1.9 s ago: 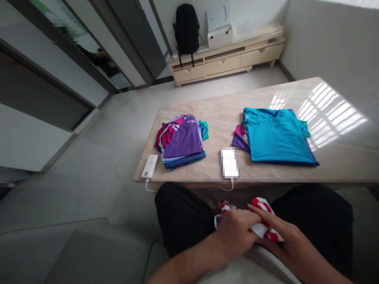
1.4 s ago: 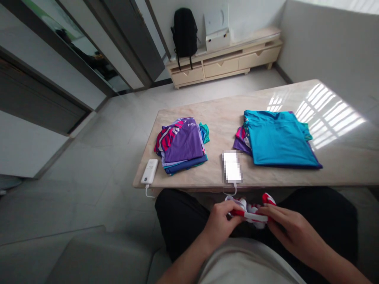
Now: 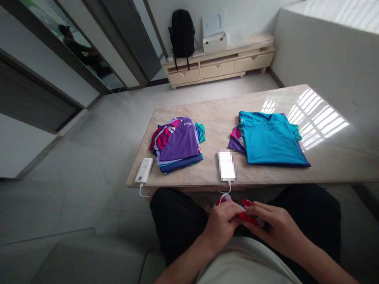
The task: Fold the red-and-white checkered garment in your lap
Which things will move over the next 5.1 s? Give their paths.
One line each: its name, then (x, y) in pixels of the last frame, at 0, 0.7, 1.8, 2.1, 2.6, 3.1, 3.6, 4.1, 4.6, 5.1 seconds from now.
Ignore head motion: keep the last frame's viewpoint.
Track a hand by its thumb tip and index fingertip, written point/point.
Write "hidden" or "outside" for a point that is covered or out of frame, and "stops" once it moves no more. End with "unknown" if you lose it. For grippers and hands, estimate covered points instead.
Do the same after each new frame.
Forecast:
red-and-white checkered jersey: (243, 212) (254, 213) (256, 205) (249, 204) (250, 205) (244, 207) (231, 224) (232, 217) (233, 219) (234, 225)
left hand: (247, 217)/(249, 217) (232, 217)/(229, 211) (232, 212)/(228, 208) (214, 200)/(220, 202) (218, 208)/(230, 206) (213, 209)/(218, 210) (247, 270)/(241, 258) (246, 260)/(242, 250) (247, 265)/(241, 252) (252, 274)/(242, 258)
right hand: (247, 221)/(244, 217) (288, 213)/(283, 210) (284, 197)/(286, 192) (277, 203)/(278, 195) (280, 207)/(273, 204) (271, 204)/(265, 200) (229, 157)/(228, 149) (231, 158)/(230, 147) (232, 159)/(230, 148) (234, 159)/(232, 150)

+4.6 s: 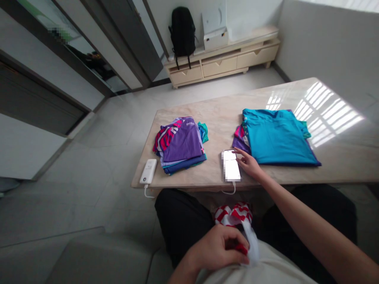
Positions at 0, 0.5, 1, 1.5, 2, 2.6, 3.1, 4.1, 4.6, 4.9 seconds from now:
red-and-white checkered jersey: (239, 222) (240, 229) (241, 232) (242, 231) (241, 233) (242, 232) (243, 232) (242, 231) (242, 234) (246, 237)
left hand: (255, 271)/(248, 256) (260, 281)/(249, 263) outside/(253, 265) outside/(253, 265) outside/(255, 267) outside/(255, 266) outside/(256, 265) (262, 283)/(255, 266) (259, 279)/(253, 266) outside
right hand: (236, 159)/(234, 148) (238, 159)/(236, 150) (237, 161)/(234, 156) (238, 161)/(234, 156) (238, 161)/(235, 156) (236, 159)/(235, 147) (237, 159)/(236, 147) (237, 161)/(234, 154) (242, 166)/(237, 161) (253, 232)/(241, 223)

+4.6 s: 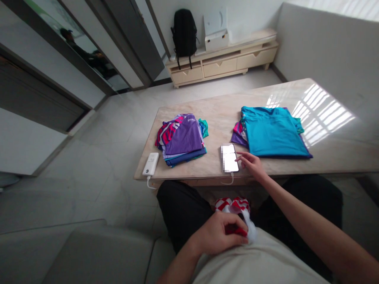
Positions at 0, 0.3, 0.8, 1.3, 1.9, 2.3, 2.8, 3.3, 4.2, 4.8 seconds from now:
red-and-white checkered jersey: (238, 213) (241, 216) (242, 218) (237, 214) (238, 220) (240, 224) (248, 224) (266, 225) (268, 240) (261, 258)
left hand: (252, 247)/(247, 238) (245, 251)/(247, 247) (232, 232)/(233, 232) (208, 209)/(214, 199) (222, 213)/(214, 211) (219, 216)/(215, 214) (203, 204)/(212, 199) (211, 200)/(221, 191) (214, 214)/(224, 223) (266, 241)/(258, 228)
right hand: (240, 157)/(235, 154) (249, 215)/(238, 209) (255, 213)/(250, 210) (263, 208)/(259, 202) (255, 213)/(252, 189) (263, 209)/(260, 201) (290, 219)/(288, 209) (323, 213)/(326, 203) (323, 243)/(316, 246) (273, 251)/(268, 245)

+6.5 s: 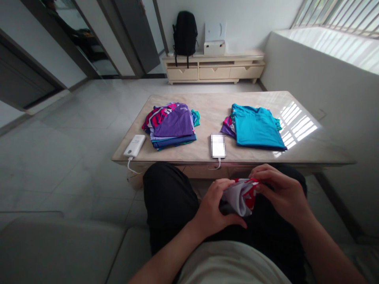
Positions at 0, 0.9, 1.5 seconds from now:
left hand: (251, 235)/(236, 185) (223, 188)/(226, 178) (225, 191)/(229, 188)
right hand: (253, 185)/(251, 183) (257, 179)/(255, 178) (263, 184)/(261, 182)

